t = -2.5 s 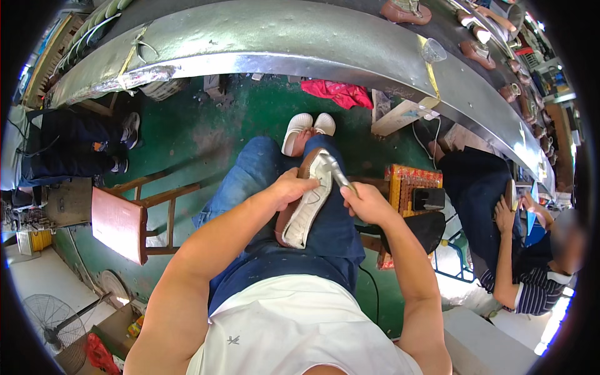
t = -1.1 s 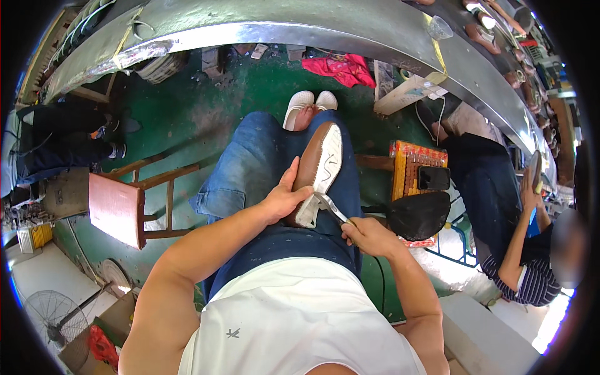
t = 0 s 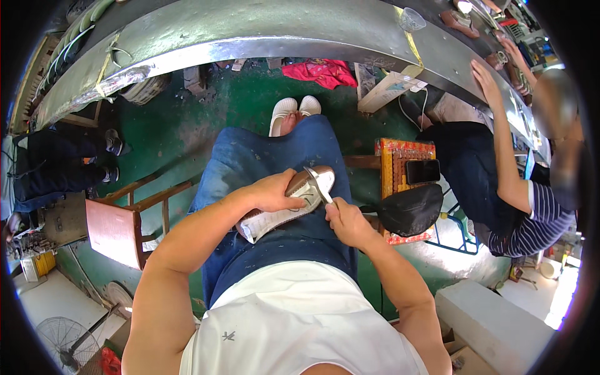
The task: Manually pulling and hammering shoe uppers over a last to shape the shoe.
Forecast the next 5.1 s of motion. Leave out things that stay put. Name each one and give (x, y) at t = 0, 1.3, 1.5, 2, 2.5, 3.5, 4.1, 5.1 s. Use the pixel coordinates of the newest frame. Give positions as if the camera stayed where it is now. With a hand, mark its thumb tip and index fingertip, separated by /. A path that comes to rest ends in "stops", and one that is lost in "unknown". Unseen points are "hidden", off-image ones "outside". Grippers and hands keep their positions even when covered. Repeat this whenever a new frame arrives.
brown leather shoe on a last: (286, 203) (270, 176) (281, 178) (282, 183) (274, 181) (291, 143) outside outside
metal lasting pliers: (322, 189) (322, 217) (324, 216) (328, 213) (333, 211) stops
left hand: (304, 207)/(295, 184) (230, 147)/(282, 146) (254, 147)/(294, 151) (263, 155)/(287, 155) (255, 160)/(273, 158) (249, 164)/(242, 134) (241, 146)/(243, 136) outside
right hand: (328, 208)/(330, 213) (310, 231)/(315, 208) (289, 241)/(302, 190) (279, 227)/(298, 183) (303, 207)/(308, 199) (331, 182)/(305, 158) outside (340, 4)/outside

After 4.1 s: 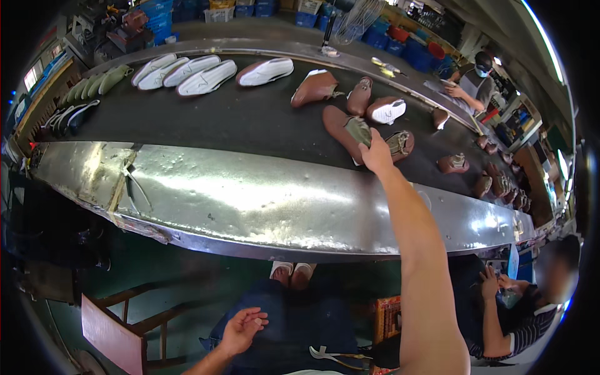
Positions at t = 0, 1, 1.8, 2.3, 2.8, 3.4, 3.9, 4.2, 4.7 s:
metal lasting pliers: (336, 356) (336, 356) (336, 356) (328, 362) (346, 356) (304, 364) (281, 329) (292, 338) (292, 347)
brown leather shoe on a last: (206, 80) (212, 81) (212, 247) (307, 356) (293, 359) outside (267, 358) (265, 360) (272, 359)
left hand: (256, 321)/(256, 309) (198, 86)/(176, 85) (216, 280)/(210, 257) outside/(307, 345) (316, 341)/(314, 310) (273, 361)/(268, 336) (250, 324)/(247, 306) (249, 326)/(247, 307) (260, 333)/(259, 312)
right hand: (355, 147)/(366, 134) (352, 185)/(349, 167) (346, 181)/(356, 167) (336, 373)/(342, 356) outside/(349, 373) outside (284, 347)/(286, 336) (292, 360)/(291, 353) (297, 365)/(288, 360)

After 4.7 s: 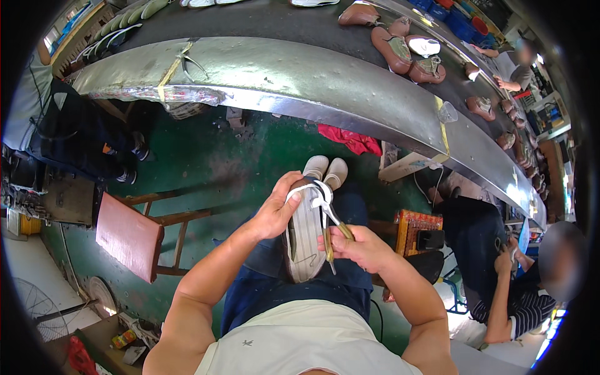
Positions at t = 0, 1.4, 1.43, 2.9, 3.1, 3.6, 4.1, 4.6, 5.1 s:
metal lasting pliers: (328, 217) hidden hidden hidden (341, 284) (341, 284) (341, 284) (341, 284) (367, 281)
brown leather shoe on a last: (306, 230) (345, 250) (345, 253) (344, 255) (341, 251) (344, 244) (349, 223) (352, 203) (344, 203)
left hand: (299, 196)/(300, 177) (338, 269)/(343, 230) (339, 272)/(345, 237) (349, 224)/(357, 222) (352, 214)/(358, 216) (355, 203)/(358, 210) (323, 210)/(331, 192) (346, 228)/(344, 183) (342, 210)/(341, 197)
right hand: (332, 236)/(321, 235) (363, 242)/(338, 250) (361, 240)/(336, 246) (357, 261)/(357, 238) (357, 252)/(360, 231) (338, 274)/(356, 221) (351, 239)/(372, 201) (358, 252)/(381, 223) (367, 292)/(368, 280)

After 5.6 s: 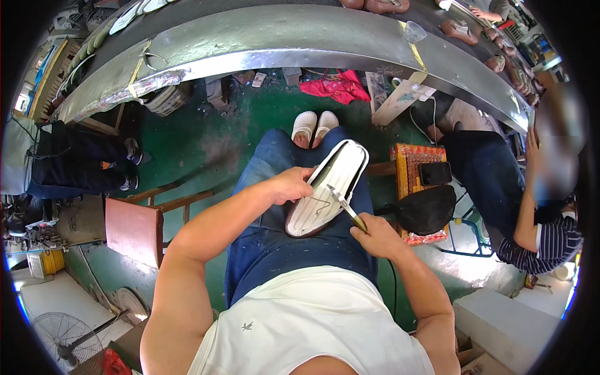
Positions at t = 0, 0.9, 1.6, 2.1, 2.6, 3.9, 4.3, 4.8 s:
metal lasting pliers: (347, 208) (336, 210) (331, 210) (348, 188) (371, 170) (334, 206) (358, 194) (373, 198)
left hand: (312, 195)/(323, 181) (314, 218)/(310, 182) (304, 180)/(309, 178) (318, 190)/(318, 171) (326, 198)/(337, 178) (309, 219)/(303, 185) (302, 210)/(302, 170) (352, 145)/(340, 127)
right hand: (355, 230)/(359, 224) (353, 229)/(355, 219) (343, 229)/(342, 211) (358, 211)/(358, 195) (369, 196)/(370, 195) (338, 223)/(343, 215) (355, 217)/(353, 215) (368, 224)/(367, 214)

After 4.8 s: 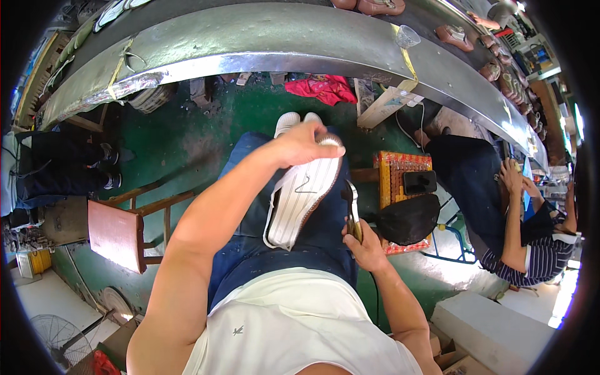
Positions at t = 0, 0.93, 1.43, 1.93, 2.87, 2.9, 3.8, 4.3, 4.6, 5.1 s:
metal lasting pliers: (353, 212) (320, 187) (333, 183) (310, 193) (345, 172) (345, 168) (321, 168) (317, 210) (309, 208) (308, 216)
brown leather shoe on a last: (304, 193) (313, 184) (315, 188) (301, 184) (306, 187) (307, 190) (308, 194) (306, 191) (308, 195) (300, 189)
left hand: (334, 157)/(324, 135) (298, 182)/(297, 181) (303, 180)/(300, 179) (299, 166)/(301, 156) (312, 167)/(310, 165) (313, 168)/(311, 166) (317, 182)/(314, 173) (317, 175)/(314, 172) (319, 181)/(314, 176) (302, 186)/(303, 168)
right hand: (348, 236)/(348, 224) (330, 212)/(331, 198) (347, 207)/(352, 207) (308, 214)/(311, 209) (346, 192)/(337, 201) (347, 185)/(337, 195) (332, 184)/(339, 194) (334, 230)/(336, 212) (332, 225)/(336, 210) (314, 232)/(319, 221)

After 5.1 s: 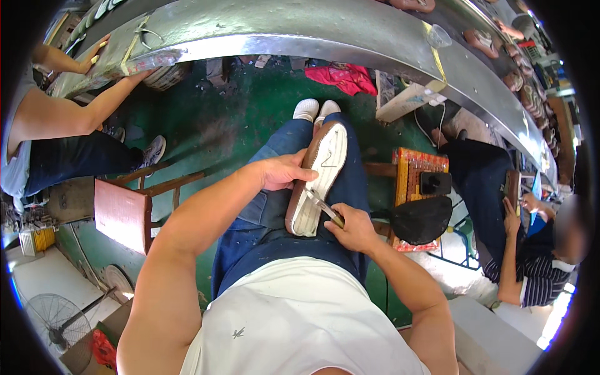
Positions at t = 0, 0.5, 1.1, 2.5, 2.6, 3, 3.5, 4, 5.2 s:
metal lasting pliers: (325, 208) (327, 219) (330, 238) (361, 202) (348, 223) (347, 233) stops
brown leather shoe on a last: (317, 178) (321, 182) (326, 183) (325, 141) (322, 105) (310, 65) (318, 63) (323, 36) (308, 51)
left hand: (320, 176)/(321, 157) (326, 179)/(319, 161) (322, 196)/(313, 159) (300, 167)/(314, 145) (286, 116)/(317, 112) (273, 51)/(330, 59) (279, 41)/(331, 45) outside/(336, 1) (278, 29)/(313, 29)
right hand: (327, 224)/(333, 212) (338, 236)/(341, 223) (342, 252)/(346, 247) (360, 216)/(358, 224) (352, 231)/(358, 229) (352, 217)/(360, 201) (326, 137)/(355, 71) (327, 97)/(351, 6) (291, 115)/(335, 33)

